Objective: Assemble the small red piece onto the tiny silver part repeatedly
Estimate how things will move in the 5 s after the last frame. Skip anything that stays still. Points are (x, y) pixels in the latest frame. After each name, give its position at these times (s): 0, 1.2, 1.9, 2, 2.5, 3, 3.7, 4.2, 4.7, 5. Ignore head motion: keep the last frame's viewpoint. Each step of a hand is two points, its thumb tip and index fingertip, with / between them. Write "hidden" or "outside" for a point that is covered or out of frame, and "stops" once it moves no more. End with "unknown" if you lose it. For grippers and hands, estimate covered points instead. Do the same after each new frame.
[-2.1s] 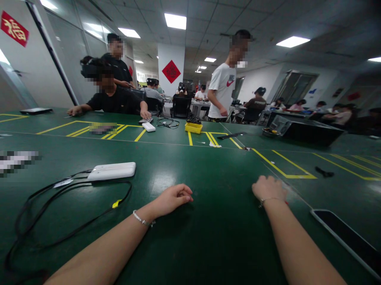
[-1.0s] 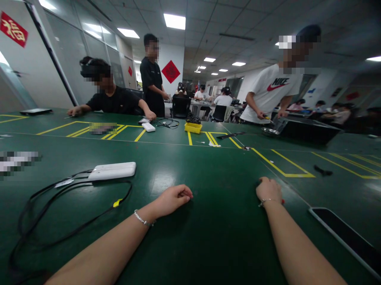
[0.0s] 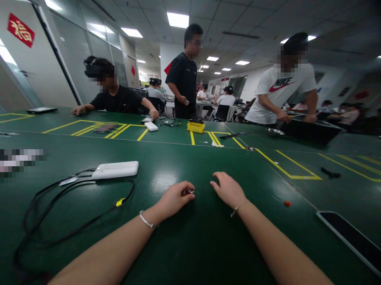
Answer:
small red piece: (288, 203) hidden (197, 189) (196, 191) (193, 191) (194, 191) (194, 190) (194, 190) (195, 196) (195, 193)

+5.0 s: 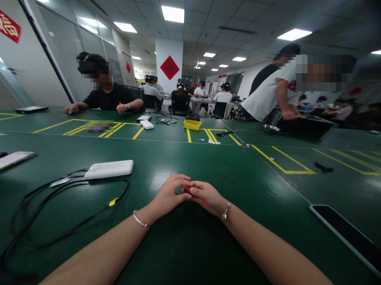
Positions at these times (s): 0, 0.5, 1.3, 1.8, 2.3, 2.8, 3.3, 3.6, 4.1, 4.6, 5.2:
small red piece: (188, 190) (187, 189) hidden hidden (187, 191) (229, 169) (241, 175) (249, 180) (264, 188) stops
tiny silver part: (183, 191) hidden hidden hidden hidden (232, 170) (244, 174) (252, 177) (267, 183) hidden hidden
left hand: (189, 196)/(192, 187) (187, 191)/(190, 189) (188, 192)/(191, 189) (188, 192)/(191, 189) (189, 193)/(192, 190) (183, 191)/(186, 183) (183, 192)/(185, 189) (183, 192)/(185, 189) (182, 192)/(185, 187) (183, 192)/(186, 190) (186, 190)/(187, 185)
right hand: (191, 191)/(186, 188) (191, 189)/(185, 191) (189, 190)/(186, 193) (189, 190)/(188, 192) (189, 192)/(185, 194) (229, 173)/(228, 168) (261, 181)/(264, 178) (263, 181)/(264, 177) (196, 196)/(191, 182) (262, 182)/(264, 182) (216, 177)/(210, 171)

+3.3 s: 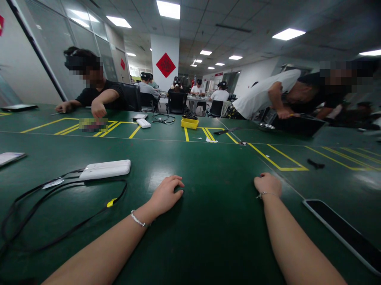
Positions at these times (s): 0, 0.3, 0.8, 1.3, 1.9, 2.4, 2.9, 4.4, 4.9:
small red piece: (239, 173) (247, 178) (262, 185) (262, 185) (262, 185) (262, 185) hidden (187, 182) (187, 184)
tiny silver part: (242, 173) (249, 175) (264, 181) hidden hidden (182, 184) (178, 177) (184, 183) (184, 185)
left hand: (181, 191)/(184, 188) (182, 191)/(184, 187) (181, 191)/(184, 186) (182, 191)/(184, 189) (185, 188)/(186, 184) (182, 184)/(183, 188) (177, 178)/(179, 179) (184, 184)/(187, 187) (184, 184)/(187, 187)
right hand: (258, 178)/(261, 176) (260, 178)/(261, 175) (194, 194)/(189, 180) (259, 180)/(261, 180) (215, 176)/(209, 170) (214, 175)/(214, 167) unknown

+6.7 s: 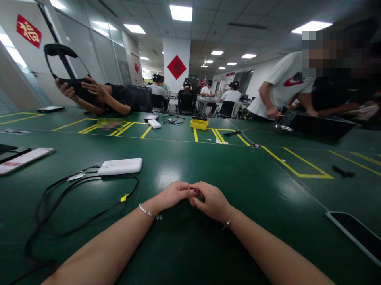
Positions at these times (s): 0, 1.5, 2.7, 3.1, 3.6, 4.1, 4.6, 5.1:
small red piece: (196, 192) (193, 190) hidden hidden (282, 195) stops
tiny silver part: (194, 192) hidden hidden hidden (282, 192) hidden hidden hidden
left hand: (194, 193)/(195, 198) (194, 195)/(191, 199) (195, 193)/(197, 190) (194, 194)/(197, 192) stops
right hand: (194, 199)/(190, 191) (195, 196)/(192, 192) (255, 187)/(252, 187) (266, 183)/(268, 183) (195, 201)/(193, 187) (276, 185)/(280, 186) (276, 188)/(272, 189) (197, 193)/(191, 190)

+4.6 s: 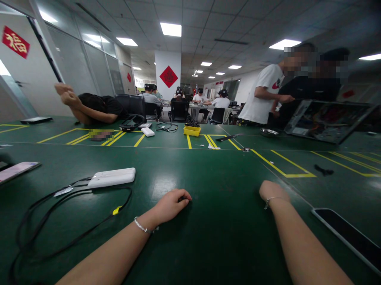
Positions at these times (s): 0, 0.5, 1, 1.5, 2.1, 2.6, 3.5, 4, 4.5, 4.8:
small red piece: (268, 196) (268, 196) hidden hidden (191, 192) (189, 193) hidden hidden hidden hidden
left hand: (187, 201)/(191, 200) (189, 199)/(189, 199) (185, 193)/(185, 193) (184, 188)/(185, 188) (188, 195)/(191, 196) (187, 193)/(188, 196) (185, 196)/(186, 196) (187, 196)/(187, 197) (189, 197)/(191, 194) (189, 198)/(193, 192)
right hand: (265, 189)/(262, 191) (191, 200)/(185, 197) (258, 186)/(258, 185) (211, 190)/(210, 188) (194, 195)/(190, 187) (193, 196)/(186, 184) (185, 208)/(180, 188) (192, 197)/(185, 184) (190, 195)/(185, 201) (190, 193)/(188, 199)

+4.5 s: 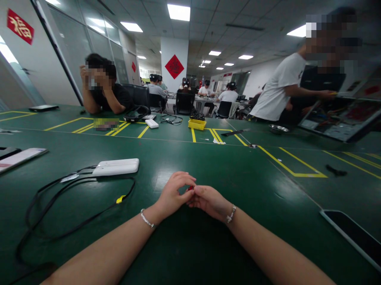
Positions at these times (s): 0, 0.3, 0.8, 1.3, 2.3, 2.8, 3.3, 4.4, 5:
small red piece: hidden hidden hidden (196, 189) (194, 189) (194, 187) hidden hidden (267, 192)
tiny silver part: hidden hidden hidden (195, 188) (193, 189) hidden hidden hidden (268, 188)
left hand: (193, 190)/(195, 188) (193, 191)/(197, 186) (195, 191)/(197, 188) (194, 192)/(197, 188) (194, 194)/(196, 186) (194, 191)/(196, 187) (194, 192)/(196, 189) (188, 190)/(192, 191) (189, 188)/(191, 177)
right hand: (195, 189)/(189, 194) (195, 187)/(192, 192) (195, 188)/(194, 193) (198, 185)/(192, 192) (193, 189)/(194, 192) (194, 187)/(194, 192) (192, 191)/(192, 194) (259, 181)/(261, 184) (190, 203)/(185, 187)

